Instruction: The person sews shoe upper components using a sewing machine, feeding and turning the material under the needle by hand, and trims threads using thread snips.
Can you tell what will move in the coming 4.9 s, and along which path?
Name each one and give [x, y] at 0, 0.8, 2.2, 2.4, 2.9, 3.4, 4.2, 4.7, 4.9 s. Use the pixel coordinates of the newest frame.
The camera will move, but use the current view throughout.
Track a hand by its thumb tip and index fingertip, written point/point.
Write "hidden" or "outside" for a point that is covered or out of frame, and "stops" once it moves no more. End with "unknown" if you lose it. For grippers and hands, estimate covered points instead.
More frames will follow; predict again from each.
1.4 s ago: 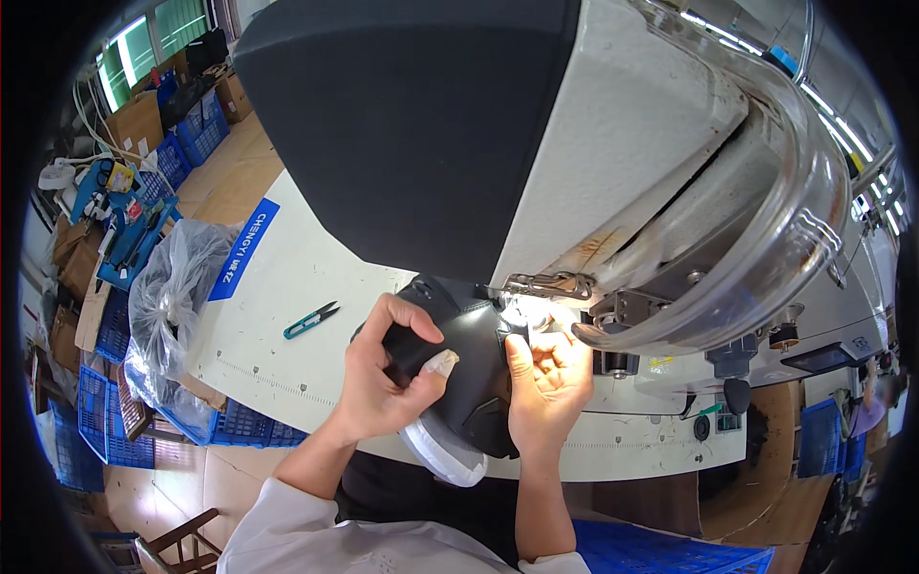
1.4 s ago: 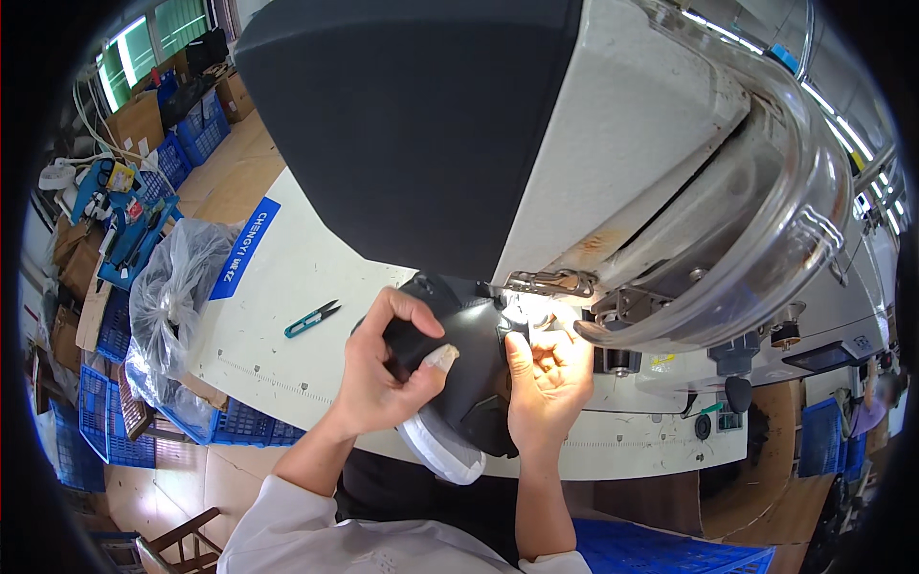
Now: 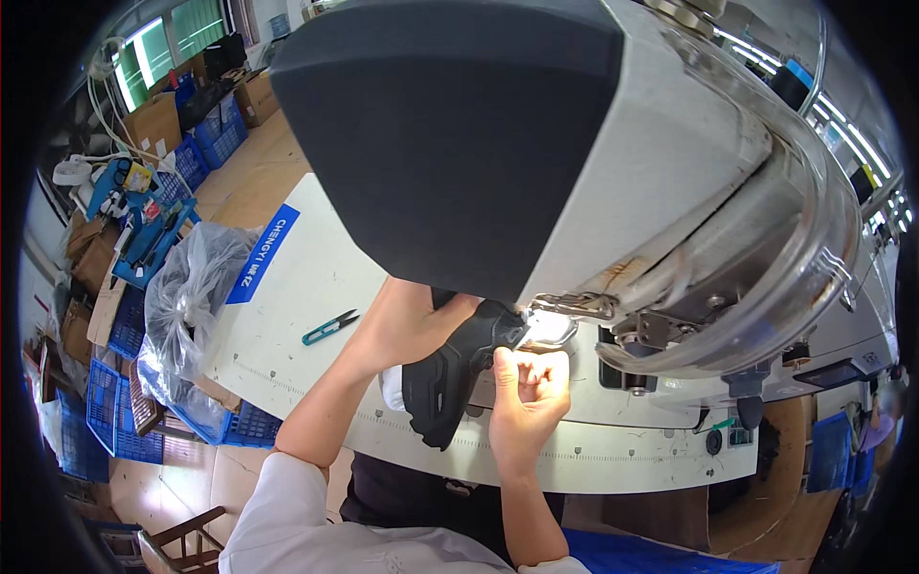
black shoe upper with white lining: [448, 366] [464, 370] [474, 389] [471, 388] [478, 379] [460, 383] stops
left hand: [469, 299]/[476, 280] [470, 299]/[471, 285] [493, 344]/[486, 289] [498, 340]/[485, 289] [493, 339]/[478, 299] [516, 370]/[488, 340] [493, 349]/[490, 309] [492, 331]/[496, 299] [494, 325]/[502, 295]
right hand: [497, 356]/[527, 378] [505, 369]/[539, 387] [514, 379]/[551, 378] [518, 376]/[555, 376] [535, 382]/[565, 382] [522, 402]/[498, 444] [534, 384]/[483, 422] [529, 370]/[475, 399] [529, 361]/[476, 387]

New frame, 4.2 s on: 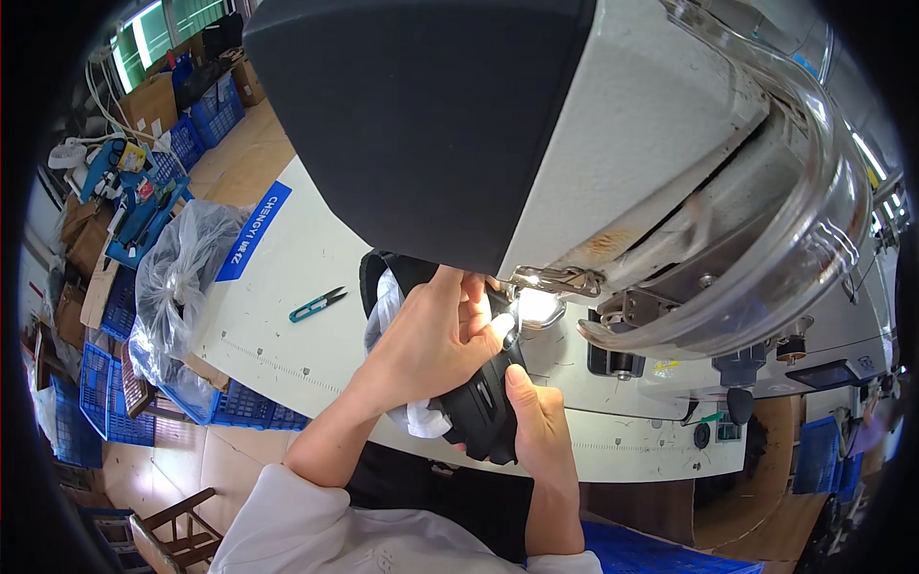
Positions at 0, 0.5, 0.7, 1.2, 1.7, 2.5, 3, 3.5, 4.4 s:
black shoe upper with white lining: [454, 366] [451, 364] [453, 360] [454, 348] [460, 342] [462, 348] [426, 296] [351, 350] [439, 352]
left hand: [481, 329]/[479, 288] [480, 310]/[485, 277] [482, 304]/[491, 274] [482, 291]/[490, 261] [492, 299]/[494, 271] [472, 326]/[481, 291] [373, 336]/[403, 310] [228, 395]/[298, 335] [475, 227]/[469, 209]
right hand: [521, 366]/[469, 403] [517, 351]/[462, 379] [517, 342]/[463, 367] [510, 331]/[464, 350] [517, 324]/[468, 336] [522, 321]/[469, 340] [451, 356]/[470, 320] [363, 389]/[396, 387] [499, 340]/[509, 332]

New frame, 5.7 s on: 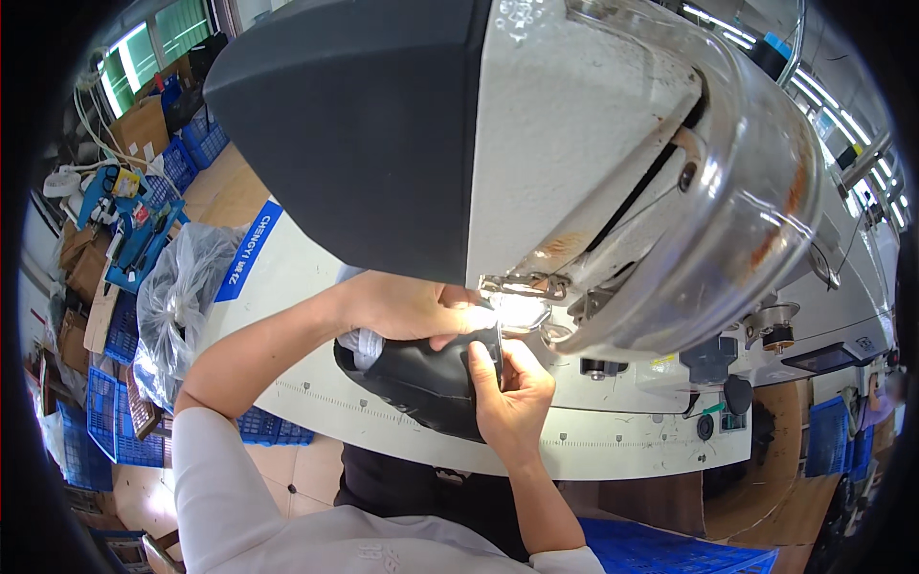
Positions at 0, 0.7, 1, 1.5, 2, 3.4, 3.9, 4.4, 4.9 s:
black shoe upper with white lining: [424, 369] [424, 368] [425, 367] [426, 353] [436, 373] [440, 357] [441, 352] [446, 352] [464, 363]
left hand: [485, 325]/[448, 336] [489, 313]/[451, 335] [495, 308]/[461, 330] [474, 289]/[444, 295] [475, 345]/[430, 334] [478, 303]/[472, 296] [482, 294]/[479, 285] [463, 287]/[465, 268] [457, 365]/[458, 329]
right hand: [476, 349]/[476, 347] [485, 338]/[481, 332] [493, 339]/[491, 331] [484, 348]/[488, 348] [476, 390]/[497, 362] [484, 357]/[496, 342] [494, 344]/[504, 338] [503, 342]/[520, 346] [528, 343]/[544, 323]

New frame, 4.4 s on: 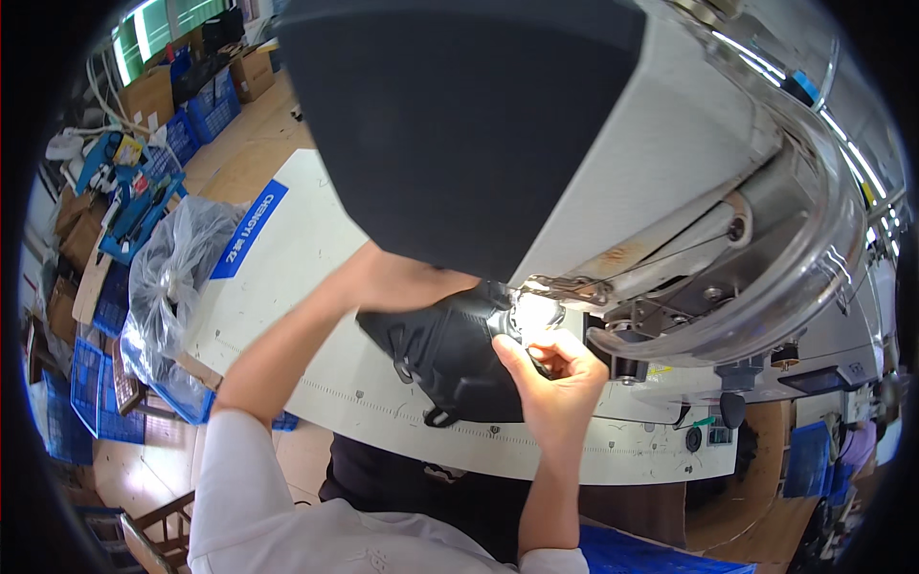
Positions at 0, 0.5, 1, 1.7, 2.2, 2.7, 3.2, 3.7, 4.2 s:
black shoe upper with white lining: [452, 349] [469, 361] [463, 351] [453, 331] [453, 330] [453, 328] [454, 325] [453, 320] [466, 337]
left hand: [476, 285]/[479, 266] [466, 363]/[471, 327] [442, 333]/[469, 291] [496, 385]/[527, 358] [445, 366]/[495, 348] [448, 362]/[490, 341] [471, 386]/[508, 349] [477, 378]/[514, 341] [450, 348]/[493, 324]
right hand: [509, 343]/[526, 347] [532, 345]/[547, 326] [512, 337]/[531, 324] [548, 299]/[540, 296] [550, 304]/[549, 294] [547, 299]/[551, 289] [546, 317]/[540, 309] [544, 311]/[539, 300] [539, 310]/[535, 304]

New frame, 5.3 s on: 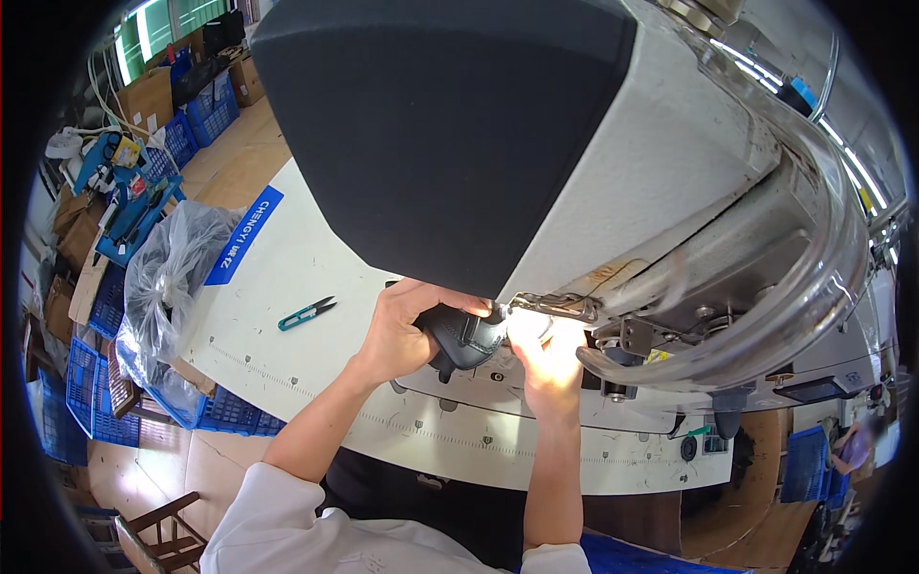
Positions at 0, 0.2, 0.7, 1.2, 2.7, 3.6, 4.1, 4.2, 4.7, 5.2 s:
left hand: [444, 330]/[470, 309] [448, 339]/[471, 311] [450, 335]/[469, 306] [446, 323]/[466, 294] [440, 321]/[454, 296] [460, 332]/[469, 313] [455, 329]/[465, 306] [455, 329]/[465, 306] [454, 317]/[466, 292] [441, 321]/[457, 289]
right hand: [518, 328]/[520, 337] [528, 326]/[527, 336] [519, 330]/[525, 337] [523, 325]/[522, 324] [522, 333]/[525, 326] [506, 340]/[504, 328] [511, 324]/[511, 315] [522, 318]/[520, 310] [522, 323]/[523, 318] [531, 314]/[530, 309]

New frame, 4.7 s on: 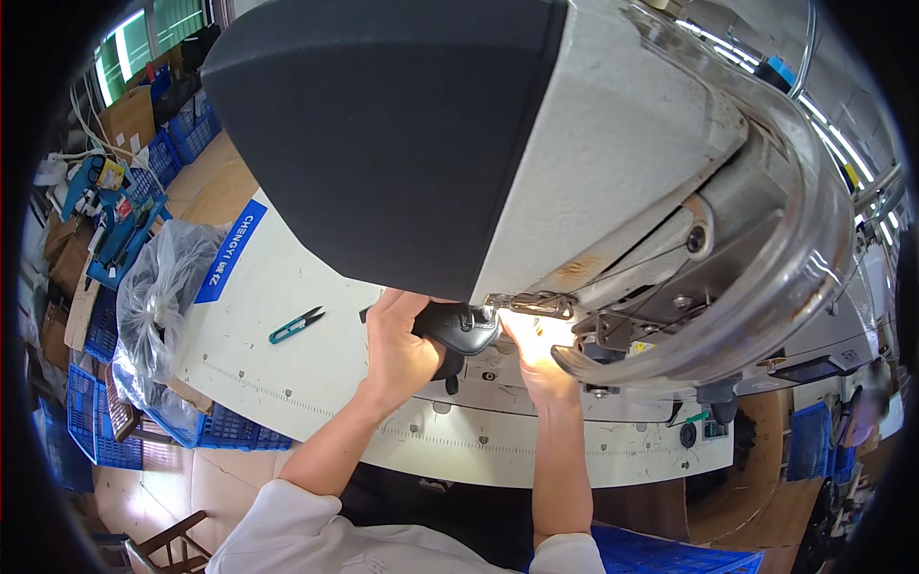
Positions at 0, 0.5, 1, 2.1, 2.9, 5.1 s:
black shoe upper with white lining: [452, 327] [449, 323] [427, 310] [447, 421] [432, 397] [422, 414]
teal thread snips: [296, 324] [296, 324] [296, 324] [296, 324] [296, 324] [302, 453]
left hand: [444, 319]/[454, 294] [431, 324]/[445, 291] [394, 281]/[409, 243] [458, 326]/[462, 297] [454, 297]/[451, 293] [320, 456]/[315, 436]
right hand: [512, 322]/[514, 316] [521, 312]/[520, 307] [539, 338]/[556, 321] [501, 369]/[491, 365] [482, 362]/[486, 351] [388, 458]/[385, 466]

